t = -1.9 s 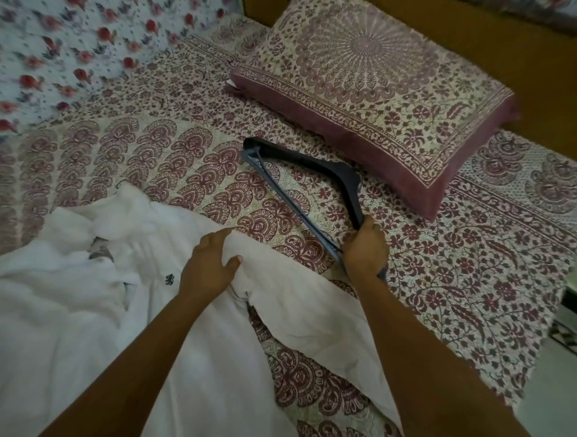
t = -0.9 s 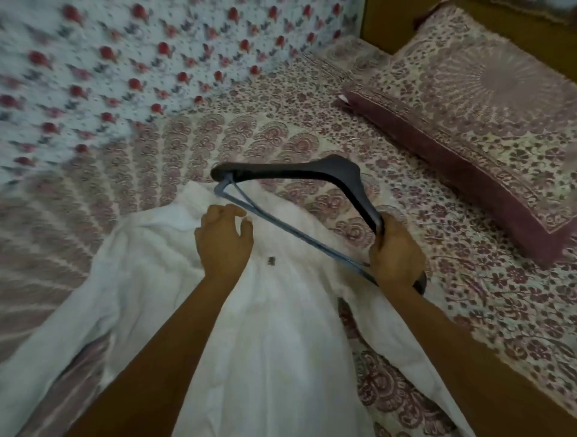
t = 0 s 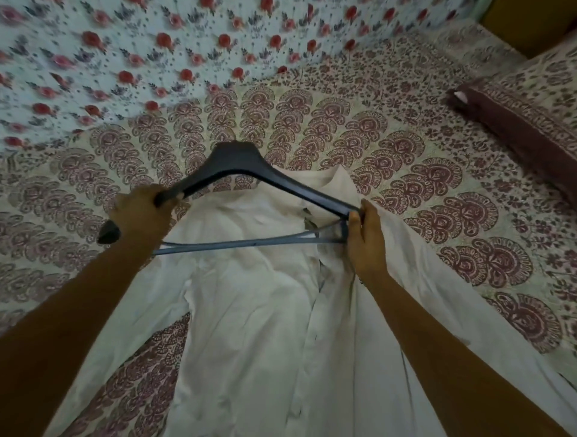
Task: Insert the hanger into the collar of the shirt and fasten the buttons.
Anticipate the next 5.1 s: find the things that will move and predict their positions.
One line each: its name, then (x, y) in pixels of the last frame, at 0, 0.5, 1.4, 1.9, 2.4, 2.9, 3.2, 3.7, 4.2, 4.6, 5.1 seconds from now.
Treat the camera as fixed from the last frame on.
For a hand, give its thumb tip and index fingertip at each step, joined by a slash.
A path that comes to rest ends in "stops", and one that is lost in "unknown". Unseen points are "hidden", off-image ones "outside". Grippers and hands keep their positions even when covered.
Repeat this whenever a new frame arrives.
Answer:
black plastic hanger: (236, 185) (223, 196) (233, 189) (305, 194) (293, 206) (329, 181) (335, 181) (325, 195) (311, 218) (317, 178) (331, 250)
white button-up shirt: (311, 351) (311, 351) (325, 334) (333, 338) (335, 327) (338, 315) (337, 317) (326, 325) (315, 339) (314, 322) (319, 357)
left hand: (177, 192)/(170, 202) (162, 209)/(154, 213) (175, 202)/(172, 214) (255, 198)/(251, 199) (281, 194)/(276, 197) (295, 187)/(279, 180) (325, 229)/(287, 216) (199, 202)/(206, 203) (223, 174)/(241, 182) (297, 249)/(315, 222) (273, 273)/(268, 280)
right hand: (352, 211)/(360, 198) (313, 257)/(342, 230) (446, 203)/(428, 216) (370, 196)/(373, 216) (340, 207)/(339, 232) (386, 186)/(398, 190) (394, 182)/(401, 186) (396, 200)/(400, 188) (383, 217)/(387, 207) (358, 199)/(363, 194) (346, 272)/(351, 269)

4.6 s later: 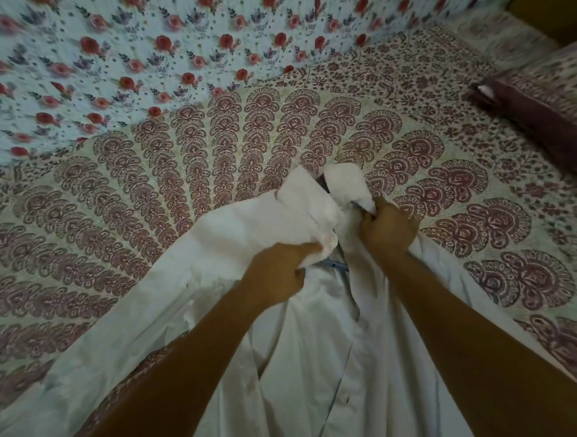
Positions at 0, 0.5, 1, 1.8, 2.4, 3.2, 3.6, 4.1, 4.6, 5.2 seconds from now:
black plastic hanger: (325, 185) (339, 267) (339, 267) hidden hidden hidden hidden hidden hidden hidden
white button-up shirt: (320, 347) (325, 386) (320, 426) outside outside outside outside outside outside outside
left hand: (301, 266)/(321, 236) (274, 293)/(268, 300) (258, 401)/(256, 375) outside outside outside outside outside outside outside
right hand: (370, 208)/(376, 202) (355, 292)/(362, 289) (340, 403)/(347, 405) outside outside outside outside outside outside outside

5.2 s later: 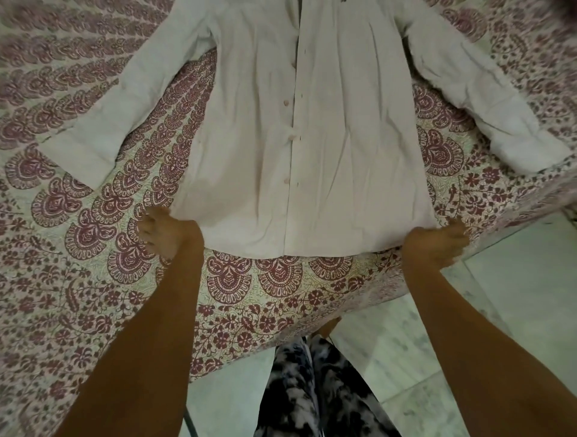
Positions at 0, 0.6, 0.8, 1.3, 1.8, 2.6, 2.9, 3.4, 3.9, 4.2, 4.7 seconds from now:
white button-up shirt: (305, 95) (302, 96) (301, 97) (298, 94) (297, 94) (309, 104) (306, 104) (309, 107) stops
left hand: (178, 229)/(161, 213) (286, 182)/(280, 174) (287, 183)/(286, 181) (278, 182)/(285, 181) (279, 181)/(287, 180) (286, 210)/(291, 210) (296, 191)/(298, 186) (304, 196)/(305, 193) (305, 195)/(307, 193) (302, 197)/(304, 193) (303, 192)/(307, 193)
right hand: (434, 236)/(454, 223) (287, 249)/(299, 217) (293, 238)/(297, 220) (282, 198)/(298, 190) (306, 185)/(301, 184) (318, 197)/(317, 190) (315, 196)/(310, 185) (317, 207)/(316, 198) (313, 207)/(310, 195) (313, 199)/(306, 201) (308, 196)/(311, 197)

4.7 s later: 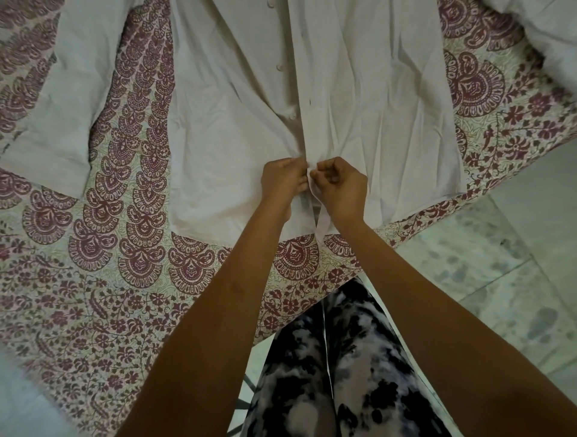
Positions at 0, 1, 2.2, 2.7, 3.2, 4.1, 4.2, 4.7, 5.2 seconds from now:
white button-up shirt: (303, 56) (303, 59) (296, 38) (300, 32) (298, 37) (296, 23) (299, 26) (298, 29) (295, 30)
left hand: (307, 168)/(312, 169) (307, 167)/(309, 160) (286, 104)/(296, 104) (284, 91)/(295, 93) (287, 99)/(290, 97) (294, 97)/(300, 90) (295, 100)/(300, 91) (302, 91)/(305, 93) (302, 92)/(305, 92)
right hand: (314, 171)/(317, 171) (318, 165)/(314, 168) (318, 98)/(316, 101) (317, 101)/(313, 95) (309, 105)/(308, 97) (316, 96)/(305, 96) (311, 99)/(303, 99) (306, 90)/(309, 96) (312, 99)/(309, 98)

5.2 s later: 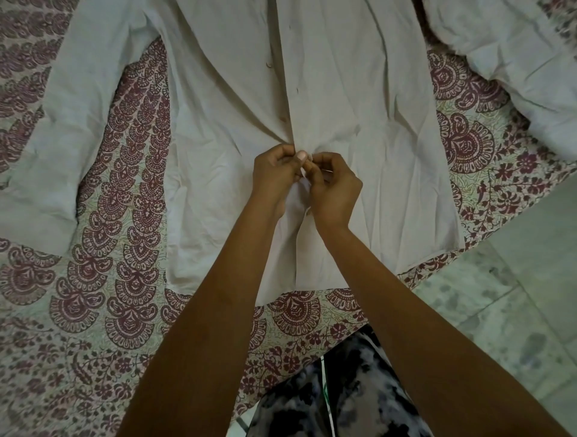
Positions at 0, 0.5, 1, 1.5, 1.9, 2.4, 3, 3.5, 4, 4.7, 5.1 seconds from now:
white button-up shirt: (296, 99) (298, 100) (292, 100) (296, 102) (296, 95) (299, 92) (300, 94) (300, 91) stops
left hand: (303, 155)/(307, 156) (298, 154)/(294, 148) (265, 113)/(278, 108) (274, 120)/(272, 121) (269, 88)/(268, 93) (290, 88)/(291, 88) (290, 85)/(296, 88) (289, 90)/(295, 81) (285, 95)/(295, 92) (303, 90)/(305, 90) (300, 87)/(305, 88)
right hand: (313, 162)/(310, 160) (315, 158)/(311, 160) (305, 125)/(310, 112) (296, 113)/(304, 102) (292, 109)/(302, 103) (307, 100)/(304, 100) (301, 98)/(300, 96) (306, 89)/(299, 92) (298, 91)/(295, 92) (309, 90)/(305, 92) (308, 90)/(307, 91)

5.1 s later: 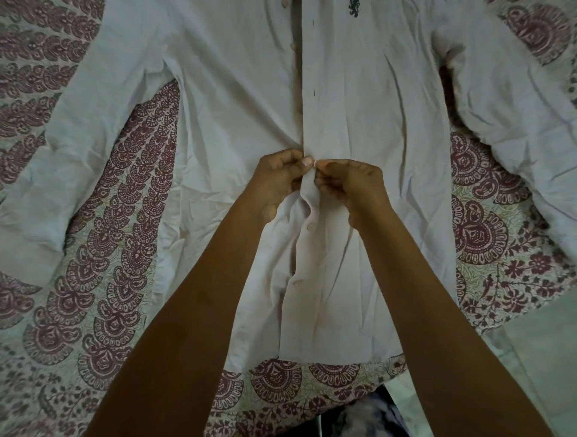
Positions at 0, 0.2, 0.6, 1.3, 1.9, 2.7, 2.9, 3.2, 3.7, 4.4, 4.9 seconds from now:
left hand: (311, 160)/(317, 164) (307, 168)/(309, 166) (285, 147)/(289, 143) (288, 104)/(292, 106) (301, 94)/(307, 94) (305, 88)/(311, 88) (304, 93)/(309, 91) (314, 87)/(309, 103) (308, 94)/(310, 95) (299, 93)/(296, 86) (288, 29)/(297, 25)
right hand: (319, 166)/(318, 168) (319, 169)/(318, 172) (325, 156)/(323, 159) (309, 109)/(320, 106) (321, 95)/(315, 99) (328, 93)/(315, 101) (322, 101)/(313, 100) (314, 94)/(313, 101) (313, 99)/(314, 102) (316, 95)/(314, 105) (299, 60)/(315, 53)

